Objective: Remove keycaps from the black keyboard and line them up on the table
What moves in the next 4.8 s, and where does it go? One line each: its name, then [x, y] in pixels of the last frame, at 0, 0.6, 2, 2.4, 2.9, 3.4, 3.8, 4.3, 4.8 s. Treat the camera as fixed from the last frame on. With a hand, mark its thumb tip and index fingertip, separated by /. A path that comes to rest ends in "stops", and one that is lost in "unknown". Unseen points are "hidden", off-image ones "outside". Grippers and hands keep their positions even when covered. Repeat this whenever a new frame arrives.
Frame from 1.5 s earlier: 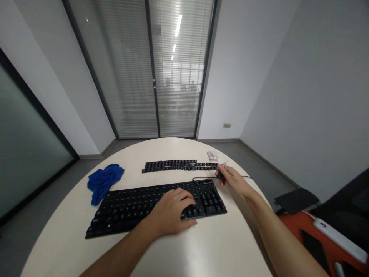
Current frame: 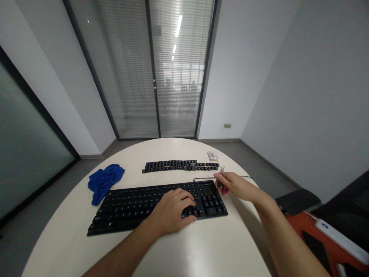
wire keycap puller: [220, 180] hidden [223, 181] [224, 178] [221, 172] [199, 186] [200, 191] [201, 188] [203, 188]
long black keycap: hidden [217, 191] [217, 191] [218, 191] [209, 179] [184, 185] [186, 186] [184, 184] [186, 187]
left hand: [195, 219]/[196, 207] [194, 218]/[195, 208] [194, 218]/[194, 209] [194, 218]/[194, 208] [194, 210]/[194, 202] [187, 190]/[183, 189] [185, 190]/[183, 188] [185, 189]/[184, 181] [185, 187]/[187, 185]

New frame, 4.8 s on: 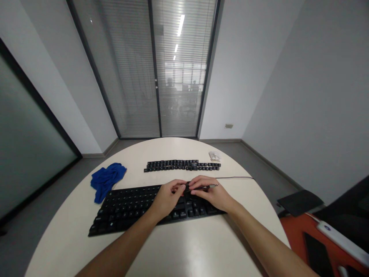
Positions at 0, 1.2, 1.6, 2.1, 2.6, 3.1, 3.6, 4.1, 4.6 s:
wire keycap puller: [204, 188] [206, 184] [201, 190] [215, 179] hidden hidden hidden hidden hidden
long black keycap: [187, 187] [188, 184] [186, 185] [202, 172] [223, 169] stops
right hand: [192, 193]/[189, 190] [197, 182]/[193, 186] [191, 190]/[186, 182] [204, 178]/[203, 167] [225, 172]/[224, 165] [224, 173]/[222, 165] stops

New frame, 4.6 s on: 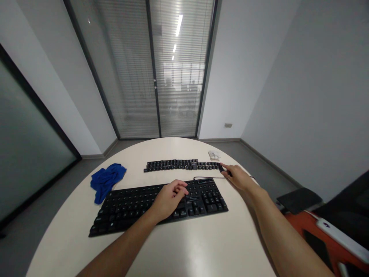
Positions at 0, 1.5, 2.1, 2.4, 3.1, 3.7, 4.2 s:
black keyboard: [160, 205] [161, 204] [167, 205] [197, 205] [221, 209] stops
wire keycap puller: hidden [212, 185] [197, 190] [228, 192] [199, 177] [180, 193] hidden
left hand: [186, 189]/[188, 187] [187, 208]/[190, 207] [191, 212]/[192, 210] [183, 217]/[190, 200] [159, 225]/[171, 193] [169, 196]/[173, 181] [176, 193]/[176, 192]
right hand: [223, 172]/[220, 164] [203, 176]/[197, 178] [200, 195]/[191, 189] [228, 198]/[220, 191] [188, 174]/[185, 179] [167, 197]/[174, 199] [163, 202]/[168, 203]

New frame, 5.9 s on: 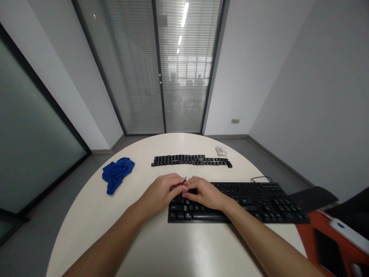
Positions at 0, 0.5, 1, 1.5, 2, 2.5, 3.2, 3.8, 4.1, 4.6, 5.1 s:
wire keycap puller: [183, 183] [185, 185] [183, 186] [180, 187] [185, 192] [185, 193] [187, 189] stops
wide black keycap: hidden hidden hidden hidden hidden [174, 199] [174, 191] [169, 181] [157, 172] [153, 169] [153, 168]
left hand: [187, 187]/[187, 193] [186, 190]/[187, 197] [183, 191]/[185, 198] [179, 191]/[181, 194] [172, 196]/[174, 186] [173, 207]/[174, 207] [174, 196]/[175, 190] [168, 184]/[169, 181] [156, 173]/[157, 170] [150, 171]/[151, 168] [150, 171]/[151, 166]
right hand: [183, 197]/[181, 196] [183, 198]/[182, 198] [182, 197]/[181, 198] [181, 198]/[181, 198] [178, 198]/[178, 197] [180, 195]/[181, 202] [180, 187]/[180, 192] [181, 188]/[182, 188] [180, 191]/[181, 190] [179, 191]/[180, 191] [179, 187]/[180, 190]

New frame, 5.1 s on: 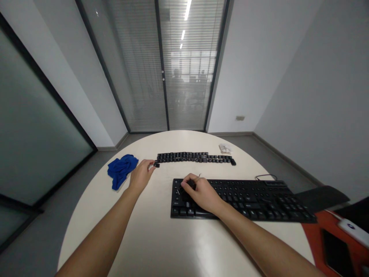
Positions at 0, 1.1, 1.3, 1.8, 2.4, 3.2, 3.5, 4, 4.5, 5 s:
wire keycap puller: [191, 185] [195, 183] [195, 183] [200, 175] [200, 174] [200, 176] [199, 177] [198, 178] [198, 178] [196, 181]
small black keycap: hidden hidden hidden hidden [184, 193] [167, 173] [163, 169] [162, 165] stops
left hand: [154, 167]/[154, 162] [159, 166]/[159, 163] [171, 176]/[173, 176] [184, 201]/[185, 193] [186, 199]/[187, 197] [166, 175]/[168, 173] [164, 171]/[165, 169] [162, 167]/[163, 165] [161, 166]/[164, 162] [183, 193]/[187, 184]
right hand: [183, 183]/[183, 186] [186, 178]/[187, 186] [184, 179]/[187, 187] [191, 171]/[191, 179] [192, 169]/[192, 179] [191, 171]/[192, 180] [190, 172]/[191, 181] [189, 173]/[190, 182] [189, 173]/[190, 183] [186, 181]/[190, 186]

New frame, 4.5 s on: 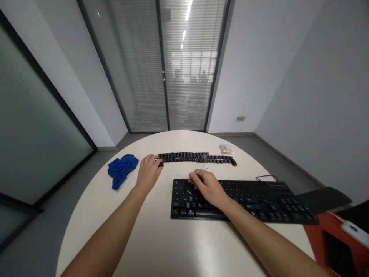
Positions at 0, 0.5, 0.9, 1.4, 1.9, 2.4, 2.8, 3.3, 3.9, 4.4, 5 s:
left hand: [161, 166]/[164, 162] [183, 193]/[187, 185] [182, 192]/[187, 185] [186, 200]/[191, 191] [190, 201]/[192, 197] [192, 201]/[194, 196] [191, 201]/[194, 194] [190, 199]/[192, 188] [189, 198]/[191, 190] [189, 198]/[191, 194] [193, 195]/[194, 192]
right hand: [190, 173]/[190, 183] [187, 181]/[190, 186] [185, 190]/[189, 193] [187, 187]/[191, 191] [188, 189]/[191, 193] [189, 188]/[191, 191] [189, 189]/[190, 190] [189, 183]/[190, 186] [189, 176]/[192, 184] [190, 178]/[192, 185] [191, 173]/[191, 178]

